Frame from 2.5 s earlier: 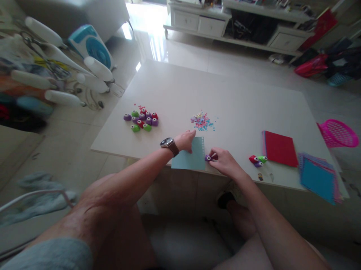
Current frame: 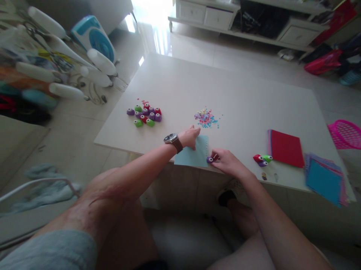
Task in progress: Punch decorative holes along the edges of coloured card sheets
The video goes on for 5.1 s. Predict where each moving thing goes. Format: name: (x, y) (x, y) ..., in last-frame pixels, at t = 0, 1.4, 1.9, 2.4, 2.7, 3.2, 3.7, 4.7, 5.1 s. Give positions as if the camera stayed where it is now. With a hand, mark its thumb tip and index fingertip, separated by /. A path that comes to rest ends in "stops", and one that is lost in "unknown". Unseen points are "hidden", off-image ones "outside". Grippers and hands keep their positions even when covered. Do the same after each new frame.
purple craft punch: (211, 159) (207, 158) (207, 158) (211, 157) (211, 156) (219, 156) (219, 155) (222, 154) (223, 154)
left hand: (194, 151)/(198, 137) (202, 163)/(197, 154) (209, 160)/(199, 151) (200, 159)/(197, 154) (196, 157)/(197, 153) (196, 157)/(197, 153) (196, 156)/(197, 153) (194, 159)/(194, 153) (193, 159)/(194, 153)
right hand: (213, 162)/(212, 161) (206, 158)/(207, 159) (205, 159)/(212, 159) (211, 156)/(216, 157) (211, 159)/(209, 157) (218, 159)/(210, 156) (219, 153)/(214, 146) (216, 153)/(211, 142) (224, 156)/(220, 154)

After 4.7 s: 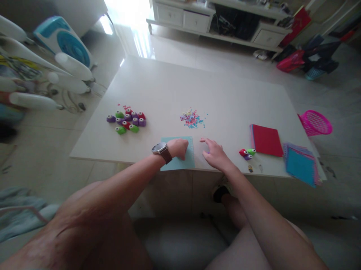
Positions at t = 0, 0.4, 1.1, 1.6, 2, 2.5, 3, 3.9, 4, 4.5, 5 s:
light blue card sheet: (178, 154) (178, 153) (187, 151) (187, 150) (187, 150) (180, 149) (181, 150) (181, 150) (182, 150) (178, 151) (177, 154)
purple craft punch: (210, 153) (211, 153) hidden hidden (241, 155) stops
purple craft punch: (142, 122) (142, 122) (142, 122) (142, 122) (142, 122) hidden hidden (210, 150) (208, 152) (205, 154) (201, 157)
left hand: (183, 160)/(183, 155) (183, 160)/(183, 155) (190, 156)/(192, 154) (185, 142)/(186, 140) (167, 129)/(160, 121) (160, 130)/(154, 123) (155, 132)/(158, 129) (197, 151)/(197, 138) (187, 147)/(189, 132) (179, 149)/(185, 134) (178, 152)/(180, 140)
right hand: (205, 152)/(199, 142) (213, 154)/(208, 153) (231, 154)/(236, 160) (213, 148)/(214, 148) (197, 156)/(193, 150) (194, 150)/(192, 147) (205, 150)/(204, 148) (208, 153)/(204, 151) (209, 155)/(204, 153) (207, 157)/(204, 156) (202, 159)/(200, 159)

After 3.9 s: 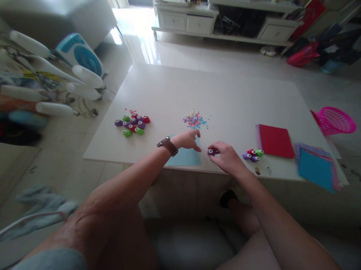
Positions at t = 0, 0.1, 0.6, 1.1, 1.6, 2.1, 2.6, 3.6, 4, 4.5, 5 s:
purple craft punch: (213, 151) (211, 154) (208, 156) (203, 158) (202, 160) (201, 161) stops
left hand: (200, 152)/(200, 139) (190, 149)/(192, 134) (182, 151)/(188, 136) (181, 153)/(183, 141) (181, 154)/(183, 141) (181, 154)/(183, 141) (181, 153)/(183, 141) (188, 165)/(185, 157) (189, 164)/(188, 157) (195, 167)/(189, 157) (200, 164)/(189, 156)
right hand: (211, 154)/(207, 152) (212, 157)/(207, 155) (210, 158)/(207, 158) (205, 161)/(203, 160) (202, 163)/(202, 162) (202, 164)/(201, 163) (202, 165)/(201, 164) (198, 163)/(199, 162) stops

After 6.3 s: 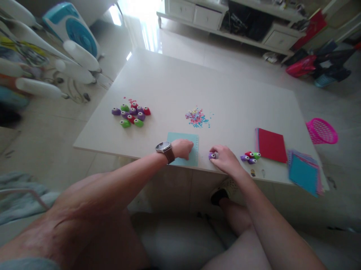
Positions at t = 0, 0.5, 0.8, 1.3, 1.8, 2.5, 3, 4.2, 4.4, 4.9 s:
purple craft punch: (213, 155) (213, 155) (212, 155) (212, 154) (211, 153) (214, 155) (214, 155) (241, 153) stops
purple craft punch: (141, 116) (141, 116) (141, 116) (141, 116) (141, 116) (141, 116) (141, 116) (141, 116) (141, 116) (151, 121)
left hand: (187, 160)/(188, 154) (187, 160)/(188, 153) (187, 160)/(188, 153) (186, 163)/(187, 155) (187, 137)/(189, 135) (188, 135)/(194, 127) (193, 135)/(199, 130) (184, 157)/(184, 151) (185, 147)/(185, 142) (165, 127)/(158, 117)
right hand: (212, 157)/(210, 155) (209, 157)/(204, 147) (207, 156)/(202, 150) (207, 151)/(204, 139) (212, 155)/(206, 153) (211, 156)/(208, 155) (212, 155)/(209, 155) (216, 150)/(216, 151) (212, 149)/(212, 149) (209, 151)/(209, 151)

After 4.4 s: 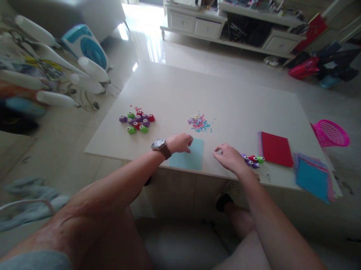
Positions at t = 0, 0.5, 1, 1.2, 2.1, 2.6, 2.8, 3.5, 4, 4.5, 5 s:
purple craft punch: (146, 123) (155, 127) (164, 131) (168, 132) (214, 153) (212, 156) stops
left hand: (188, 152)/(188, 147) (168, 132)/(161, 123) (164, 131)/(165, 129) (167, 132)/(167, 132) (199, 153)/(200, 148) (188, 151)/(193, 138) (187, 153)/(192, 139) (190, 140)/(191, 140) (190, 139)/(192, 138) (190, 137)/(194, 136) (192, 137)/(196, 136)
right hand: (215, 153)/(215, 153) (212, 155)/(212, 155) (212, 155)/(212, 155) (212, 155)/(212, 155) (210, 156)/(208, 152) (210, 159)/(208, 156) (212, 159)/(208, 157) (211, 159)/(210, 158) (207, 161)/(209, 158) (209, 159)/(210, 157) (210, 159)/(210, 157)

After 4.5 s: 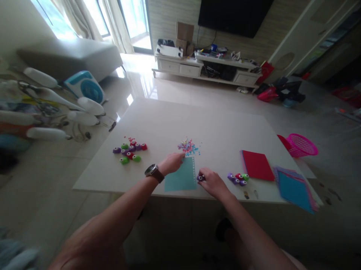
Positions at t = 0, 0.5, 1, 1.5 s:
purple craft punch: (201, 178) (201, 178) (201, 179) (197, 185)

